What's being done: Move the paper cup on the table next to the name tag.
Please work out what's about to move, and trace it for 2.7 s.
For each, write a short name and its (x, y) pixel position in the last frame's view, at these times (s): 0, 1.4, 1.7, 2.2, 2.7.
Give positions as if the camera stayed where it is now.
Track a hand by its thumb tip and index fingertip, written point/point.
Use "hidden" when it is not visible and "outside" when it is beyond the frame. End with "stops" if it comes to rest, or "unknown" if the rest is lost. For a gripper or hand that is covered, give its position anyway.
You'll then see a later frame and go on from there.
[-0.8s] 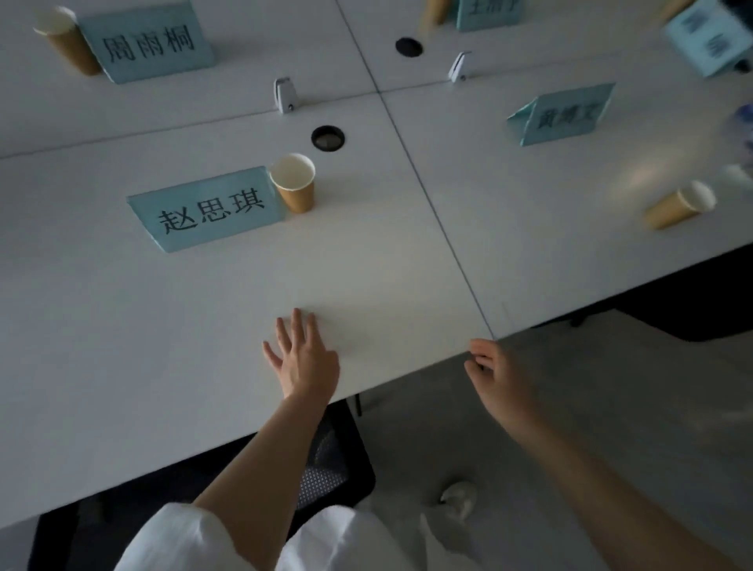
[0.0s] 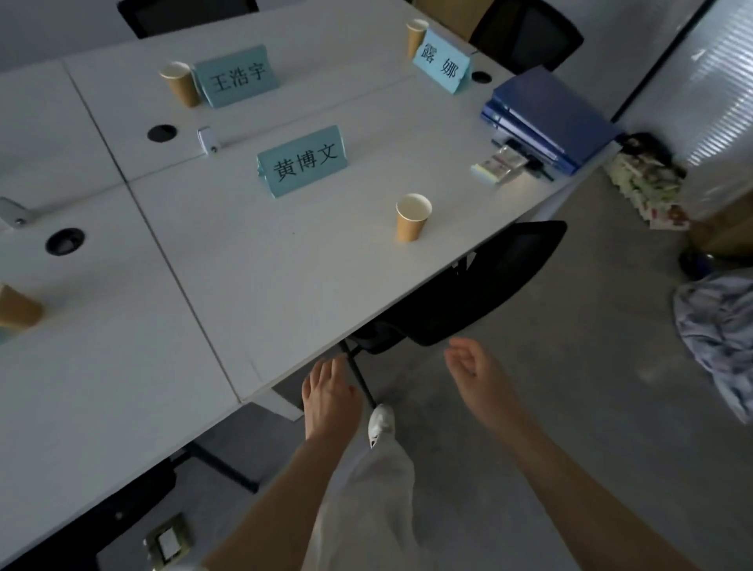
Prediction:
brown paper cup: (412, 218) (403, 173) (376, 130) (348, 124) (349, 133)
left hand: (346, 394)/(343, 363) (365, 233)/(342, 225) (348, 200)/(321, 198) (351, 208)/(322, 206) (350, 206)/(322, 205)
right hand: (448, 355)/(448, 343) (400, 187)/(402, 156) (373, 144)/(374, 119) (347, 139)/(349, 106) (353, 150)/(356, 135)

